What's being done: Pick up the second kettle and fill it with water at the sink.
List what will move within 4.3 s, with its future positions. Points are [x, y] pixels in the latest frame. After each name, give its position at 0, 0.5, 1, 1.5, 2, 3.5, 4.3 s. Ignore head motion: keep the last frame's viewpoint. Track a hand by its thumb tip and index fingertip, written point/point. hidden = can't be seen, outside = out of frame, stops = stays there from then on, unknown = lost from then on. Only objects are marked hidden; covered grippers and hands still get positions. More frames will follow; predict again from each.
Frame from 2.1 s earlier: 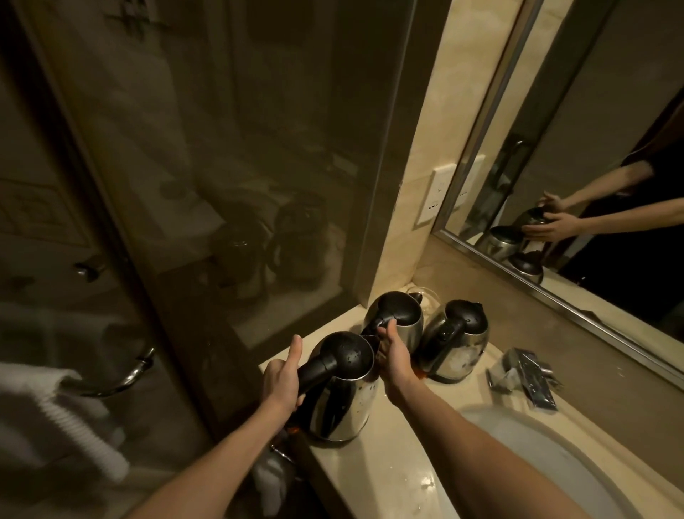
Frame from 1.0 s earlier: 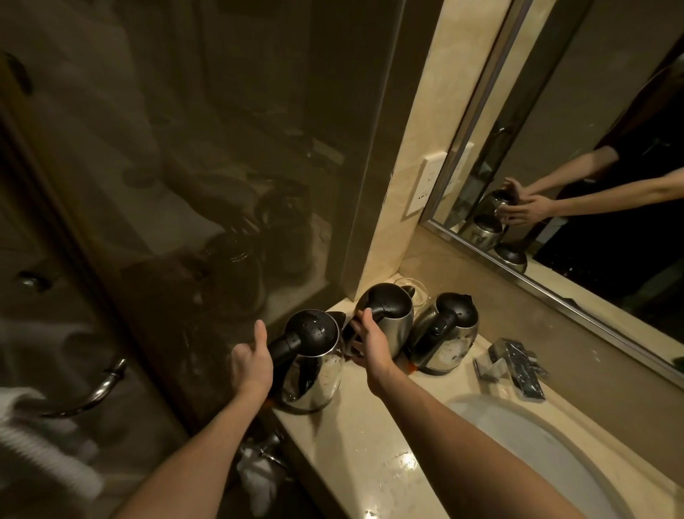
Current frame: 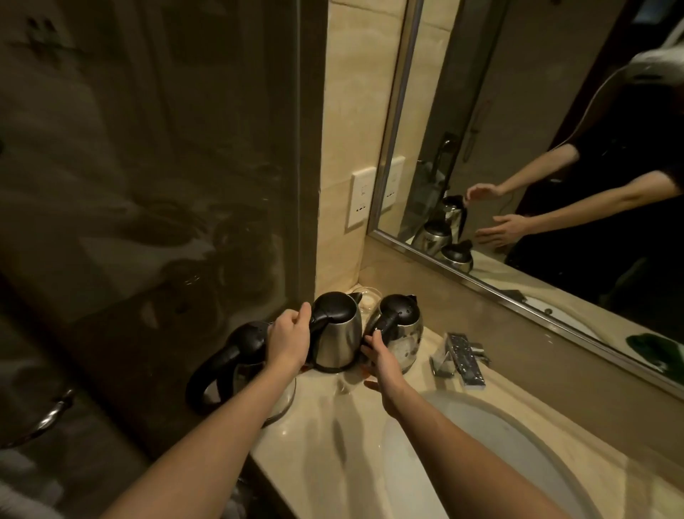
brushed steel kettle with black handle: [336, 331] [336, 327] [337, 336] [338, 377] [367, 437] [461, 447] [461, 428]
left hand: [305, 302]/[308, 327] [318, 296]/[310, 312] [315, 318]/[313, 340] [315, 338]/[322, 379] [347, 385]/[350, 430] [429, 384]/[441, 434] [431, 371]/[445, 415]
right hand: [377, 330]/[364, 336] [371, 326]/[361, 332] [378, 331]/[369, 336] [401, 351]/[390, 357] [432, 388]/[421, 390] [508, 384]/[489, 387] [504, 361]/[482, 364]

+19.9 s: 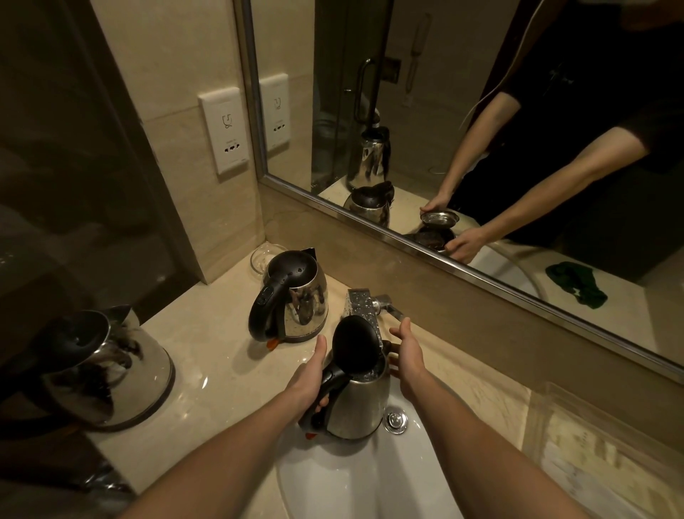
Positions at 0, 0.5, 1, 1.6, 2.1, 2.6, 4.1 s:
brushed steel kettle with black handle: [356, 388] [355, 387] [357, 386] [360, 381] [359, 382] [357, 385] [331, 431]
left hand: [324, 334]/[340, 382] [323, 334]/[340, 382] [327, 334]/[343, 385] [330, 330]/[344, 382] [328, 330]/[341, 382] [326, 332]/[343, 383] [288, 372]/[301, 434]
right hand: [406, 319]/[385, 331] [404, 318]/[384, 329] [407, 317]/[392, 329] [411, 311]/[397, 322] [409, 311]/[396, 323] [406, 310]/[393, 321] [360, 378]/[358, 352]

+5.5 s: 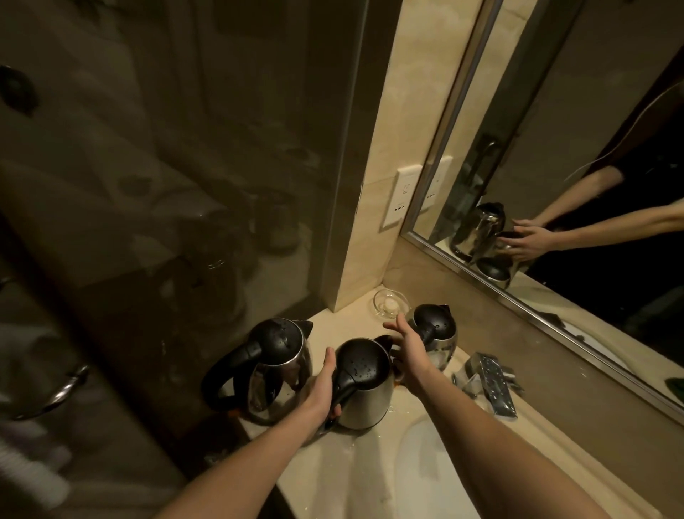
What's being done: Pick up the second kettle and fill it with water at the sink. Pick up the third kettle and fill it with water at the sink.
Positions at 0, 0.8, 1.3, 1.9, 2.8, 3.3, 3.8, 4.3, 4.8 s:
brushed steel kettle with black handle: [362, 383] [357, 355] [358, 347] [347, 354] stops
polished steel kettle with black handle: [434, 334] [434, 334] [434, 334] [434, 334] [439, 335] [451, 358] [465, 449] [506, 510] [503, 500]
left hand: [329, 348]/[347, 392] [335, 321]/[338, 351] [355, 321]/[329, 333] [409, 320]/[407, 341] [419, 308]/[411, 343] [414, 314]/[415, 354] [431, 364]/[425, 410] [467, 422]/[457, 471] [467, 428]/[458, 468]
right hand: [397, 313]/[379, 325] [381, 283]/[365, 296] [410, 278]/[393, 287] [471, 287]/[453, 294] [463, 292]/[435, 306] [500, 307]/[468, 316] [545, 405]/[503, 407] [591, 468]/[544, 467] [569, 450]/[531, 454]

